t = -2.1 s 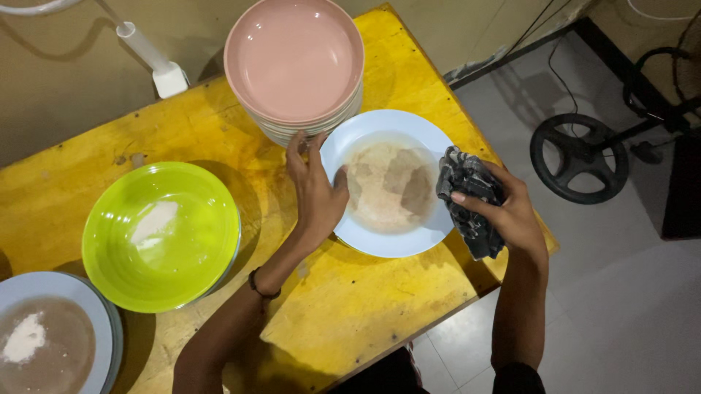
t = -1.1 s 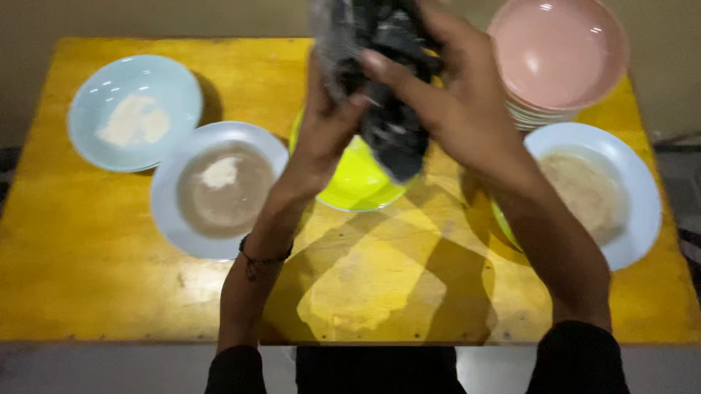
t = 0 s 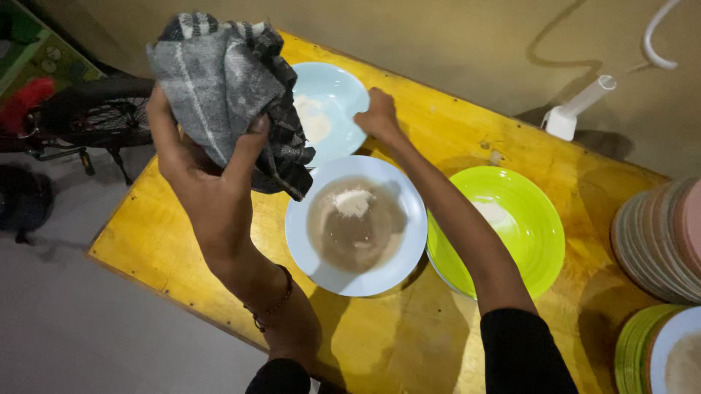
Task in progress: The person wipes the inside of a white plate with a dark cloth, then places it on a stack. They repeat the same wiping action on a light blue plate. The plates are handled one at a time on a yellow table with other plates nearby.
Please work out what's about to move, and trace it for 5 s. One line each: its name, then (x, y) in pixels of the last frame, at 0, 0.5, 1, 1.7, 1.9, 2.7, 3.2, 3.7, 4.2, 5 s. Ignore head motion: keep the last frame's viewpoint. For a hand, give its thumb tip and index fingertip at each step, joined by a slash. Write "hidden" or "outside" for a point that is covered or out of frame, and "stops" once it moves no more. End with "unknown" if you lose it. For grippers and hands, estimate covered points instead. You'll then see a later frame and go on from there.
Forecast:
dark gray plaid cloth: (230, 101) (150, 101) (148, 106) (163, 109) (167, 111) (174, 113) (188, 124) (334, 139) (564, 188) (504, 202)
light blue deep plate: (320, 113) (351, 100) (365, 66) (337, 60) (334, 58) (323, 81) (392, 40) (512, 132) outside outside
left hand: (257, 122)/(180, 77) (194, 127)/(96, 83) (189, 135)/(94, 91) (203, 133)/(106, 90) (204, 133)/(110, 91) (213, 133)/(122, 89) (223, 138)/(132, 94) (349, 173)/(307, 111) (533, 203)/(594, 143) (489, 207)/(530, 169)
right hand: (355, 112)/(364, 98) (395, 92)/(406, 75) (416, 36)/(423, 12) (404, 50)/(393, 31) (401, 54)/(389, 35) (393, 73)/(379, 51) (469, 51)/(494, 33) (537, 84)/(568, 61) (630, 174)/(653, 148) outside

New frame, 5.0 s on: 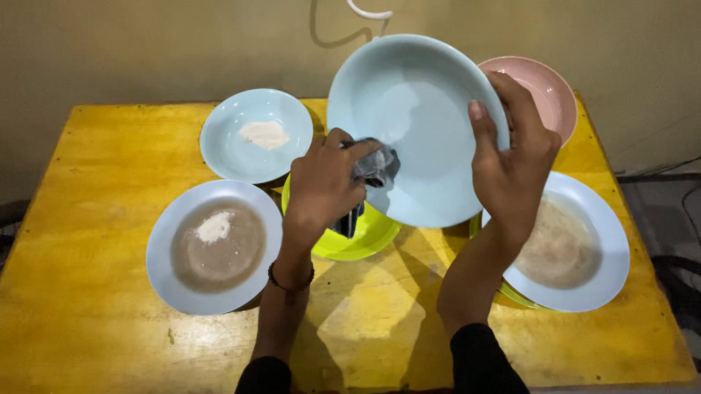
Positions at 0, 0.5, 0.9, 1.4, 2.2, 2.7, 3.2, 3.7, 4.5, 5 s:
dark gray plaid cloth: (367, 175) (352, 146) (340, 111) (354, 116) (389, 173) (350, 120) (334, 112) (360, 160) (348, 126) (355, 100)
light blue deep plate: (417, 130) (388, 110) (383, 117) (389, 116) (376, 139) (361, 136) (370, 140) (377, 108) (374, 123) (354, 123)
left hand: (357, 182)/(380, 142) (347, 167)/(356, 120) (338, 141)/(345, 85) (353, 154)/(362, 102) (372, 187)/(404, 138) (347, 144)/(341, 81) (335, 132)/(325, 88) (352, 169)/(357, 128) (340, 152)/(345, 105) (356, 122)/(333, 75)
right hand: (474, 101)/(486, 83) (450, 97)/(464, 81) (447, 102)/(458, 87) (454, 102)/(465, 91) (438, 102)/(445, 75) (416, 104)/(424, 75) (417, 100)/(427, 73) (439, 81)/(451, 55) (428, 91)/(438, 60) (404, 91)/(413, 64)

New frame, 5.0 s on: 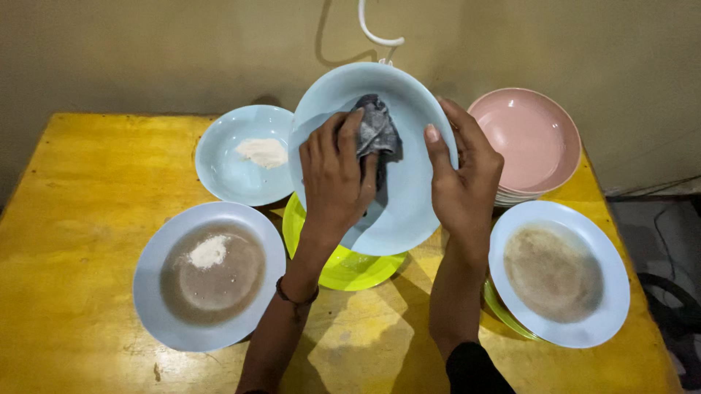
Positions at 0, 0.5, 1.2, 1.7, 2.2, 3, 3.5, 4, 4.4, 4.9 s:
dark gray plaid cloth: (375, 135) (407, 171) (379, 174) (389, 152) (404, 166) (371, 190) (411, 187) (380, 143) (394, 194) (424, 190)
light blue deep plate: (375, 159) (389, 152) (403, 174) (408, 157) (388, 155) (396, 143) (380, 161) (389, 173) (410, 173) (398, 170)
left hand: (373, 155)/(356, 110) (397, 191)/(410, 139) (376, 154)/(366, 131) (400, 178)/(389, 125) (399, 198)/(413, 155) (363, 217)/(389, 178) (398, 211)/(426, 175) (378, 175)/(389, 125) (385, 214)/(407, 176) (404, 217)/(442, 180)
right hand: (429, 131)/(438, 103) (446, 130)/(457, 101) (449, 134)/(457, 110) (462, 126)/(471, 103) (449, 118)/(457, 94) (467, 110)/(469, 92) (446, 117)/(444, 112) (452, 128)/(451, 120) (475, 132)/(474, 121) (458, 133)/(458, 119)

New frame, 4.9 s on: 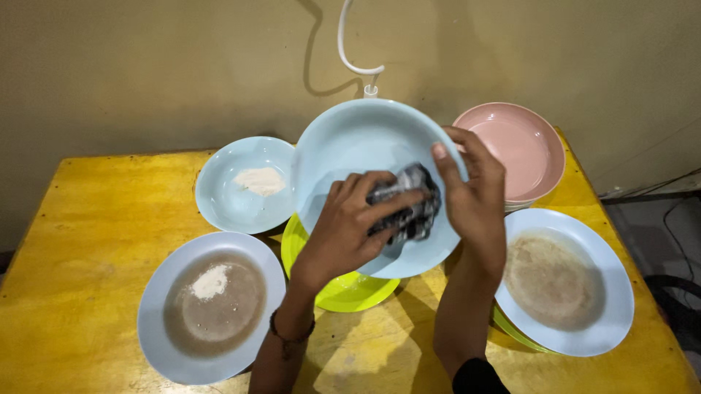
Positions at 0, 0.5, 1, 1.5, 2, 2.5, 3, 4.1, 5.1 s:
dark gray plaid cloth: (407, 204) (369, 164) (372, 169) (388, 220) (402, 192) (329, 166) (370, 196) (316, 153) (322, 159)
light blue deep plate: (381, 186) (366, 195) (387, 184) (387, 163) (372, 184) (362, 190) (370, 173) (401, 155) (364, 183)
left hand: (391, 232)/(423, 193) (364, 193)/(361, 146) (363, 197)/(357, 149) (367, 240)/(387, 202) (382, 219)/(395, 172) (324, 186)/(317, 143) (354, 217)/(361, 169) (316, 176)/(288, 132) (318, 190)/(311, 140)
right hand: (436, 146)/(435, 133) (412, 153)/(413, 142) (442, 145)/(443, 131) (455, 137)/(457, 123) (427, 149)/(428, 135) (410, 152)/(410, 140) (432, 137)/(431, 124) (471, 128)/(472, 118) (421, 146)/(423, 129)

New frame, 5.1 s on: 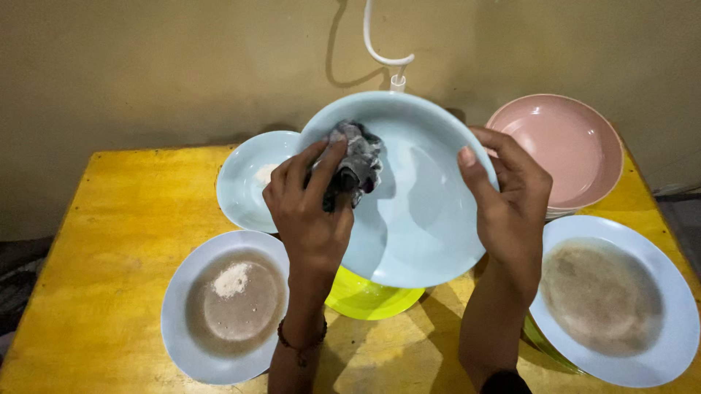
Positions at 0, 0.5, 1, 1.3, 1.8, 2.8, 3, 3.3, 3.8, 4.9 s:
dark gray plaid cloth: (352, 163) (416, 217) (372, 180) (415, 206) (391, 183) (435, 202) (391, 173) (424, 193) (389, 165) (388, 165)
light blue deep plate: (395, 189) (400, 175) (415, 183) (402, 176) (416, 185) (402, 182) (412, 189) (422, 170) (431, 172) (412, 192)
left hand: (346, 195)/(341, 144) (394, 236)/(413, 191) (358, 205)/(359, 155) (395, 229)/(409, 180) (371, 207)/(386, 161) (412, 222)/(428, 177) (378, 198)/(380, 150) (398, 218)/(421, 173) (376, 192)/(381, 143) (371, 193)/(376, 146)
right hand: (461, 151)/(463, 132) (461, 147)/(463, 129) (479, 148)/(482, 128) (454, 152)/(453, 135) (477, 153)/(478, 132) (455, 156)/(454, 135) (470, 159)/(471, 139) (488, 150)/(492, 128) (505, 149)/(511, 128) (468, 162)/(468, 140)

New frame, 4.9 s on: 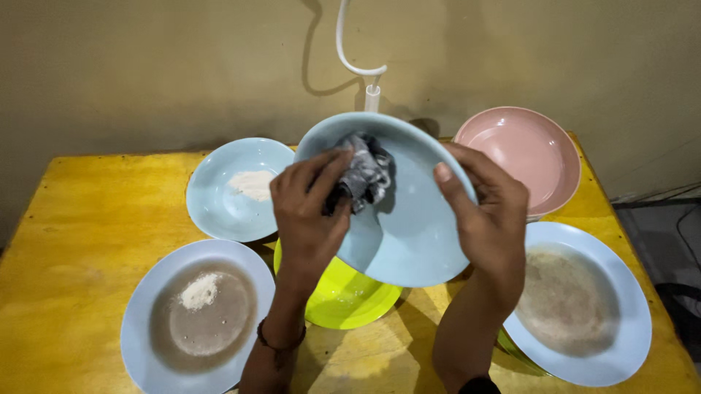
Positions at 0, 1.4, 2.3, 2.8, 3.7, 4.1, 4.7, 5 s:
dark gray plaid cloth: (364, 173) (364, 175) (381, 186) (363, 171) (404, 215) (382, 206) (383, 195) (384, 188)
light blue deep plate: (388, 199) (400, 197) (401, 166) (404, 187) (387, 192) (399, 194) (399, 197) (387, 217)
left hand: (348, 201)/(351, 154) (351, 202)/(357, 155) (364, 214)/(374, 164) (353, 199)/(355, 153) (381, 236)/(403, 190) (359, 227)/(383, 186) (365, 220)/(381, 174) (368, 213)/(378, 165)
right hand: (440, 169)/(439, 149) (459, 166)/(459, 146) (471, 148)/(477, 130) (467, 161)/(471, 140) (444, 156)/(444, 137) (455, 149)/(459, 121) (449, 156)/(448, 129) (425, 172)/(417, 150)

